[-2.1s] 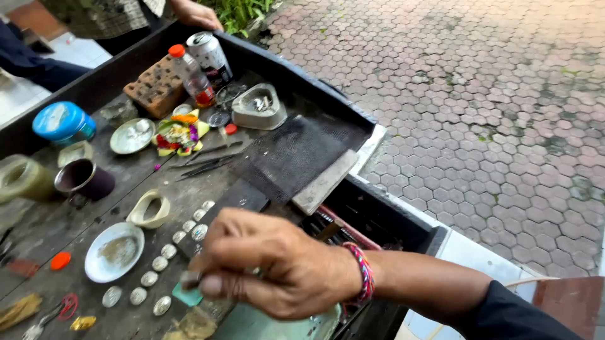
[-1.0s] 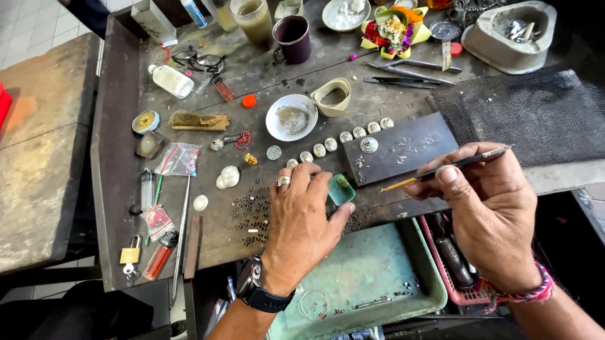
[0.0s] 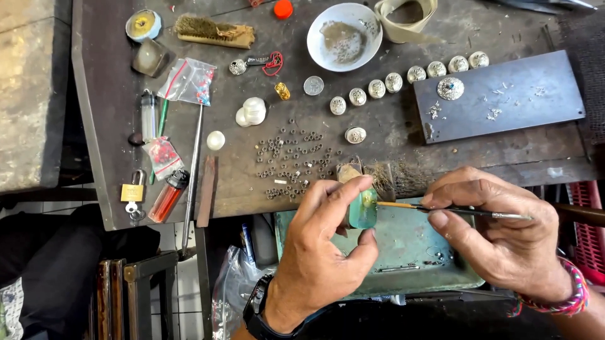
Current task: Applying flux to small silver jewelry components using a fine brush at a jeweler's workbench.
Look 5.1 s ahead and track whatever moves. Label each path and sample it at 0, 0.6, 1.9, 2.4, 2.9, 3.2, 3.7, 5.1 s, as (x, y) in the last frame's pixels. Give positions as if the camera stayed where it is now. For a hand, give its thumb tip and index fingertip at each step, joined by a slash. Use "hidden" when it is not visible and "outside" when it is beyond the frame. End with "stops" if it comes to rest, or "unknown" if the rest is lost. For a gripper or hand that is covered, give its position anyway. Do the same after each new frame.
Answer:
right hand: (433, 211)/(433, 209) (427, 208)/(424, 206) (423, 213)/(422, 211) stops

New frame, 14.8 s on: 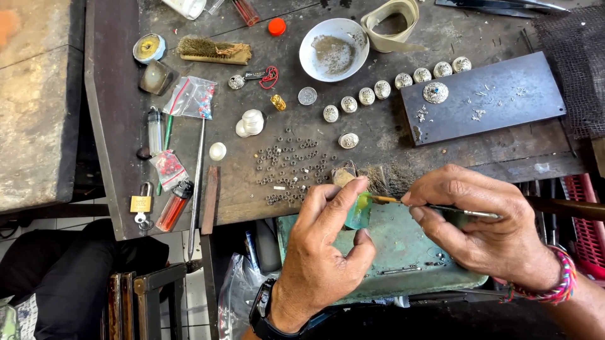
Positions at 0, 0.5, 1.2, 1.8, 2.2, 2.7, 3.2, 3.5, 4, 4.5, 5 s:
fine paintbrush with black handle: (433, 207) (434, 212) (437, 210) (435, 208) (435, 210) (433, 213) (433, 213) (436, 209) (439, 208) (441, 208) (465, 216)
right hand: (413, 211)/(409, 208) (413, 213)/(410, 209) (415, 212)/(412, 209) (412, 213)/(408, 209) (412, 214)/(408, 210) (411, 217)/(407, 213) (414, 213)/(414, 210) (412, 213)/(411, 210) (416, 209)/(415, 206) (427, 207)/(416, 212) (449, 214)/(438, 225)

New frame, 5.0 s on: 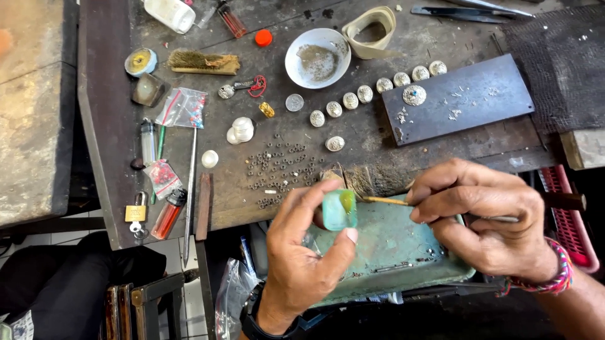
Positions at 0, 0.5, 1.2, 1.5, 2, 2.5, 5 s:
fine paintbrush with black handle: (440, 209) (510, 154) (540, 135) (524, 140) (493, 172) (465, 166) (457, 173)
small green plastic flux cup: (339, 210) (330, 194) (378, 159) (378, 155) (374, 162) stops
left hand: (349, 230)/(338, 181) (349, 214)/(321, 175) (410, 181)/(381, 153) (414, 180)/(372, 155) (395, 236)/(350, 207) outside/(326, 332) outside
right hand: (426, 207)/(415, 218) (490, 150)/(502, 160) (546, 144)/(557, 147) (537, 153)/(523, 150) (511, 197)/(487, 198) (497, 197)/(467, 196) outside/(579, 332)

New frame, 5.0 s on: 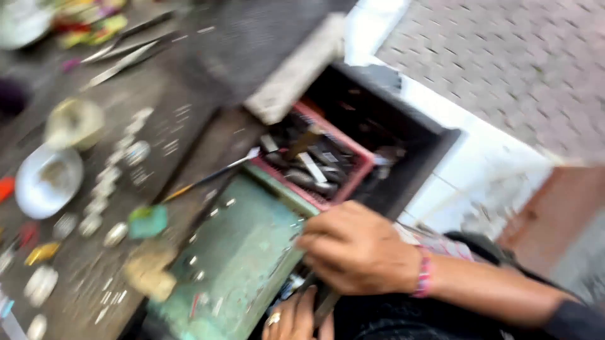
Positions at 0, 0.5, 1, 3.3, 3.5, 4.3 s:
right hand: (309, 251)/(304, 241) (334, 220)/(315, 211) (331, 234)/(322, 232) (206, 299)/(211, 294) (185, 313)/(184, 307) (208, 290)/(198, 290)

